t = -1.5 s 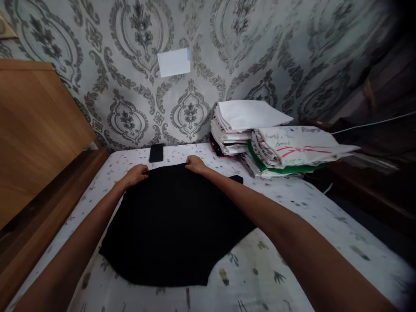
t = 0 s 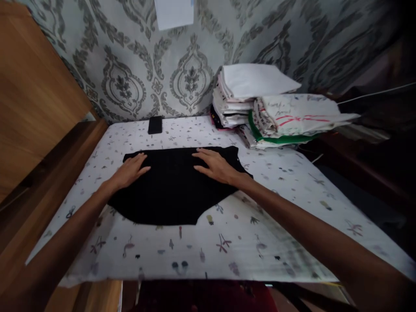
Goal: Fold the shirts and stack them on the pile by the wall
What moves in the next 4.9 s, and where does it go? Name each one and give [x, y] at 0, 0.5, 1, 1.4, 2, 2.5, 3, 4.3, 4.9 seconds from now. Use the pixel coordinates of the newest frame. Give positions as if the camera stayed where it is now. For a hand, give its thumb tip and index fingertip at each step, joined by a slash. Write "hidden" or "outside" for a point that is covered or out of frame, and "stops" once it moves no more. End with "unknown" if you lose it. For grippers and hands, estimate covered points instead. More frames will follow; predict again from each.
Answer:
black shirt: [177, 184] [176, 184] [179, 171] [180, 170] [180, 170] [180, 170] [181, 169] [182, 170] [175, 171]
left hand: [150, 170]/[149, 159] [127, 213]/[137, 211] [138, 172]/[136, 173] [131, 176]/[131, 175] [127, 174]/[124, 172] [129, 161]/[132, 159] [132, 160]/[133, 159] [137, 158]/[132, 149] [206, 172]/[203, 160]
right hand: [195, 170]/[191, 160] [196, 215]/[189, 217] [195, 165]/[194, 167] [196, 172]/[187, 162] [201, 170]/[195, 166] [204, 176]/[208, 177] [207, 177]/[212, 181] [232, 164]/[229, 164] [238, 170]/[244, 171]

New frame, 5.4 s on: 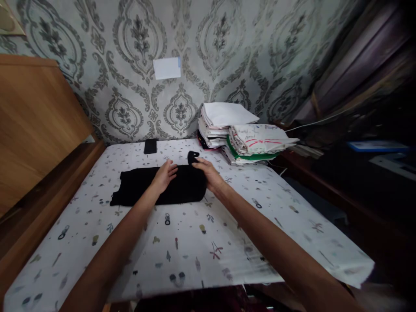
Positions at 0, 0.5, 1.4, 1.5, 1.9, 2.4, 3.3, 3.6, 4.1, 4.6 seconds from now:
black shirt: [159, 185] [154, 186] [154, 185] [155, 185] [147, 186] [140, 183] [136, 184] [137, 185] [132, 186] [162, 189]
right hand: [190, 165]/[192, 166] [162, 191]/[161, 188] [189, 178]/[190, 177] [185, 176]/[187, 177] [164, 170]/[165, 164] [122, 188]/[123, 178] [123, 212]/[120, 199] [127, 210]/[125, 198] [142, 194]/[149, 191] [182, 174]/[187, 172]

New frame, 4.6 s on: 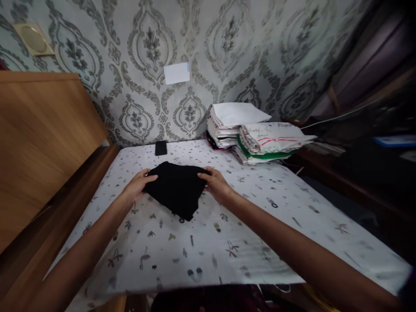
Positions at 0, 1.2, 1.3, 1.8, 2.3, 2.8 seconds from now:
black shirt: [177, 188] [199, 203] [199, 201] [205, 205] [281, 134] [273, 133]
left hand: [159, 175]/[155, 174] [185, 184]/[178, 176] [185, 184]/[177, 178] [199, 187]/[188, 178] unknown
right hand: [196, 174]/[200, 172] [216, 191]/[223, 180] [221, 191]/[232, 181] [227, 199]/[225, 187] [319, 124]/[314, 110] [293, 128]/[294, 118]

